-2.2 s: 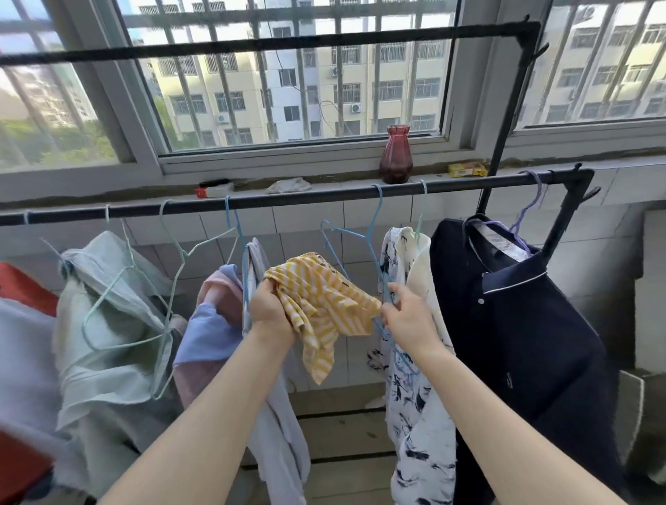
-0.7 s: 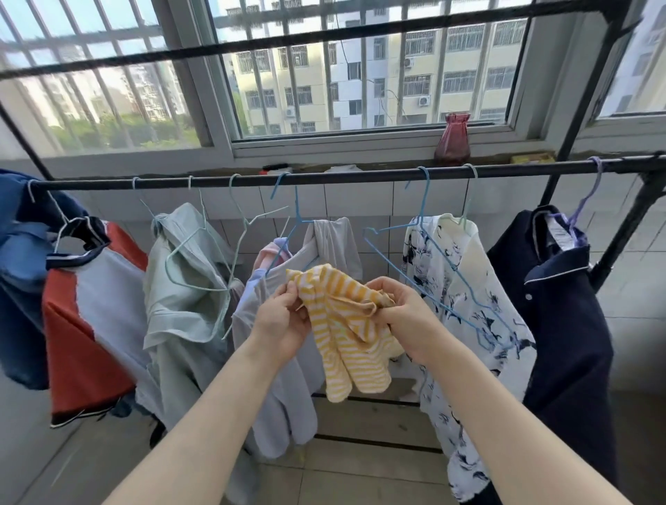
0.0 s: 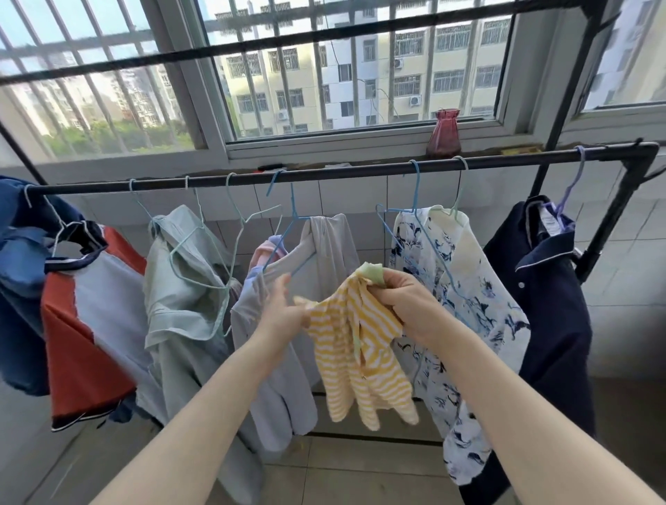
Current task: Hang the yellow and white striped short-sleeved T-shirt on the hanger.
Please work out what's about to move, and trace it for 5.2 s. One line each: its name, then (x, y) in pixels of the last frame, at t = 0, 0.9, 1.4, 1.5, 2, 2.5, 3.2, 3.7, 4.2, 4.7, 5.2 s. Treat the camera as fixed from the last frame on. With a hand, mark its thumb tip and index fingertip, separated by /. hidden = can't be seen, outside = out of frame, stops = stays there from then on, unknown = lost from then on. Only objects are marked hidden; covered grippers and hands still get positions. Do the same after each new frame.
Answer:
yellow and white striped T-shirt: (359, 344) (356, 347) (314, 344) (314, 348) (341, 357) (341, 357) (341, 336) (325, 341) (334, 348) (332, 340) (323, 372)
blue wire hanger: (421, 255) (421, 255) (421, 255) (421, 255) (421, 255) (421, 255) (421, 255) (433, 211) (413, 216) (399, 259) (411, 232)
left hand: (312, 315)/(300, 272) (336, 276)/(326, 282) (329, 260)/(329, 265) (331, 259)/(331, 264) (322, 275)/(323, 281) (317, 286)/(317, 290) (311, 258)/(306, 263) (330, 237)/(332, 248) (336, 256)/(335, 260) (337, 266)/(338, 270) (334, 298)/(334, 301)
right hand: (363, 291)/(351, 282) (382, 293)/(379, 298) (344, 297)/(346, 295) (342, 308)/(343, 306) (354, 269)/(356, 269) (389, 279)/(371, 279) (404, 262)/(395, 263) (417, 236)/(434, 208) (408, 236)/(400, 237) (413, 241)/(401, 251) (429, 236)/(427, 234)

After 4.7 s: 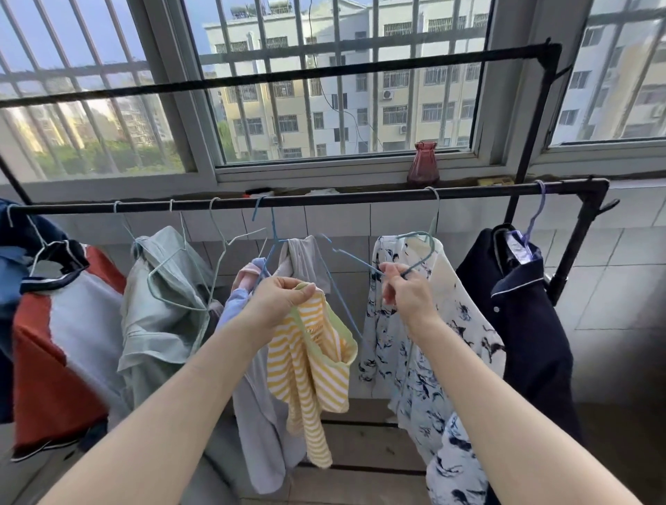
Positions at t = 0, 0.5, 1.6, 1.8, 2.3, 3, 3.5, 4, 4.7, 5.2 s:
yellow and white striped T-shirt: (307, 364) (298, 397) (334, 381) (335, 366) (335, 362) (345, 363) (351, 373) (367, 380) (364, 364) (337, 358)
blue wire hanger: (359, 286) (366, 264) (341, 315) (341, 312) (335, 305) (347, 318) (365, 329) (369, 314) (347, 296) (330, 279)
left hand: (315, 291)/(315, 294) (312, 321)/(311, 324) (261, 309)/(261, 308) (261, 306)/(269, 291) (258, 291)/(260, 286) (251, 298)/(259, 295) (288, 289)/(291, 293) (329, 277)/(325, 286) (322, 294)/(320, 293) (299, 263)/(292, 285)
right hand: (389, 267)/(377, 276) (403, 263)/(400, 260) (388, 297)/(385, 308) (385, 300)/(382, 309) (388, 304)/(385, 306) (382, 314)/(383, 318) (376, 314)/(380, 321) (361, 278)/(368, 291) (355, 268)/(359, 278) (417, 297)/(412, 301)

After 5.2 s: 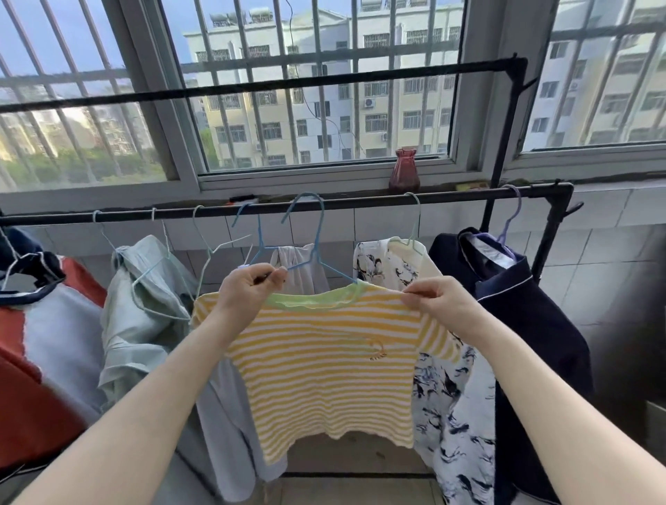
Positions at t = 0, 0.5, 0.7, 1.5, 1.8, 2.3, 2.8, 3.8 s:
yellow and white striped T-shirt: (325, 359) (333, 343) (332, 342) (331, 336) (341, 336) (341, 345) (345, 333) (367, 300)
blue wire hanger: (314, 279) (312, 269) (312, 267) (314, 255) (305, 251) (314, 248) (342, 244) (371, 232)
left hand: (285, 267)/(279, 288) (283, 263)/(267, 289) (283, 260)/(267, 285) (284, 246)/(268, 272) (280, 248)/(271, 276) (287, 243)/(276, 270) (262, 250)/(273, 253) (343, 256)/(338, 236)
right hand: (401, 297)/(396, 301) (400, 295)/(397, 287) (408, 280)/(417, 304) (426, 278)/(423, 293) (435, 274)/(428, 279) (456, 247)/(437, 239) (393, 256)/(401, 272) (401, 261)/(404, 268)

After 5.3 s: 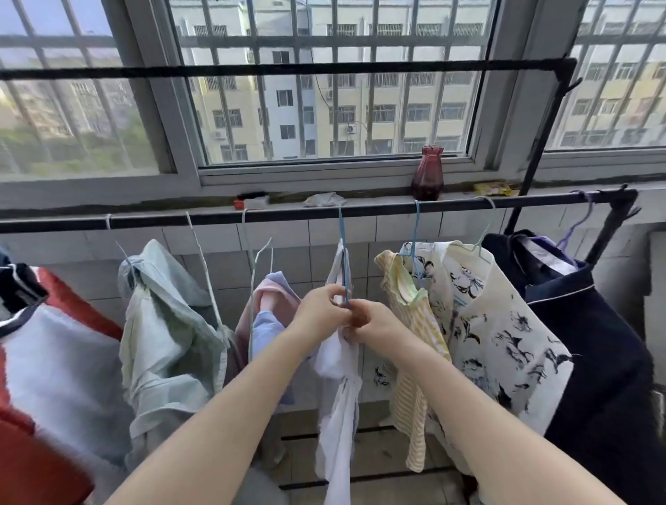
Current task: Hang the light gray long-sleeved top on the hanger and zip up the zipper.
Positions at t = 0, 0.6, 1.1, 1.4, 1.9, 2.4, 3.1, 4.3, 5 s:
light gray long-sleeved top: (338, 380) (397, 363) (342, 391) (340, 383) (396, 394) (448, 421) (431, 421) (389, 424) (385, 420)
blue wire hanger: (344, 286) (365, 277) (319, 306) (317, 293) (356, 324) (378, 331) (387, 326) (365, 287) (387, 307)
left hand: (357, 319)/(358, 301) (343, 287)/(347, 298) (289, 278)/(272, 310) (276, 257)/(266, 275) (330, 304)/(308, 323) (292, 334)/(269, 306) (313, 329)/(286, 317) (321, 303)/(319, 314) (310, 281)/(313, 285)
right hand: (353, 337)/(340, 327) (406, 300)/(412, 270) (341, 296)/(337, 293) (341, 285)/(353, 296) (371, 326)/(385, 331) (378, 296)/(377, 318) (399, 287)/(392, 302) (390, 244)/(382, 267) (372, 273)/(374, 281)

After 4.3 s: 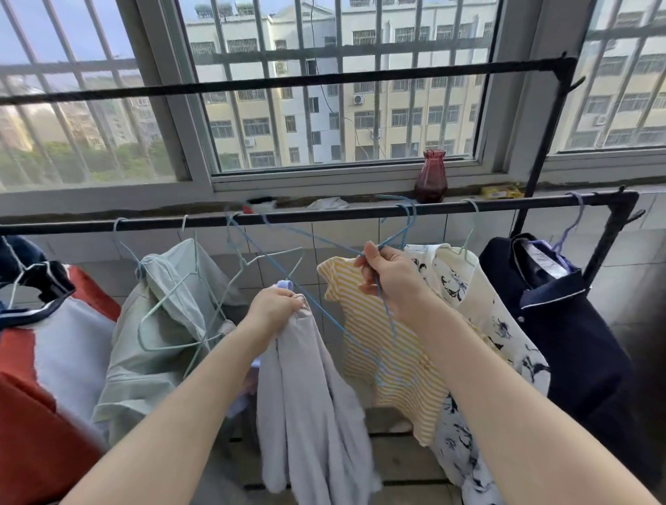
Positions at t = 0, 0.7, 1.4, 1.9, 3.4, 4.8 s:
light gray long-sleeved top: (310, 406) (290, 385) (310, 402) (329, 411) (297, 413) (321, 405)
blue wire hanger: (338, 286) (361, 309) (334, 315) stops
left hand: (303, 302)/(298, 311) (287, 279)/(291, 283) (280, 307)/(282, 309) (296, 320)/(298, 332) (289, 285)/(290, 307) (300, 319)/(301, 327)
right hand: (366, 245)/(357, 267) (353, 273)/(354, 281) (329, 300)/(332, 315) (333, 291)/(336, 305) (297, 347)/(290, 347) (313, 271)/(314, 284)

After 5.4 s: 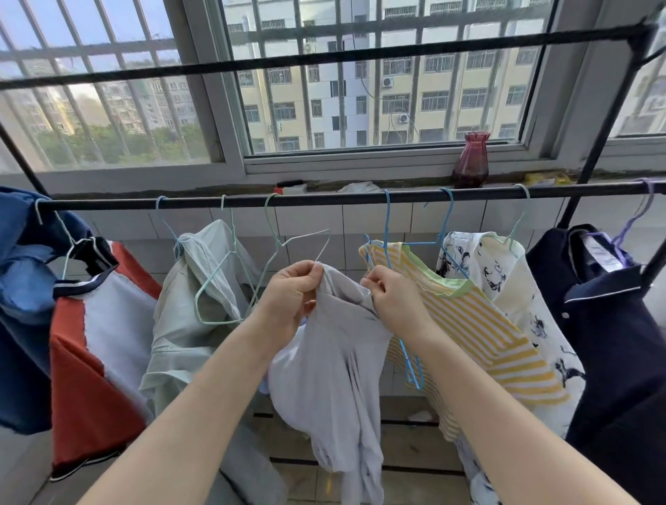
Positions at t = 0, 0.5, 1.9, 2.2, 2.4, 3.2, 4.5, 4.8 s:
light gray long-sleeved top: (335, 375) (325, 371) (333, 368) (338, 367) (346, 363) (341, 375) (332, 358) (337, 355)
left hand: (323, 269)/(327, 275) (318, 265)/(320, 282) (336, 252)/(349, 263) (350, 270)/(346, 279) (340, 272)/(332, 280) (348, 284)/(338, 288) (335, 268)/(342, 275) (327, 228)/(334, 257)
right hand: (365, 280)/(365, 288) (359, 263)/(359, 269) (365, 246)/(360, 260) (360, 242)/(354, 257) (365, 249)/(360, 259) (357, 260)/(362, 266) (371, 224)/(369, 240) (355, 218)/(354, 233)

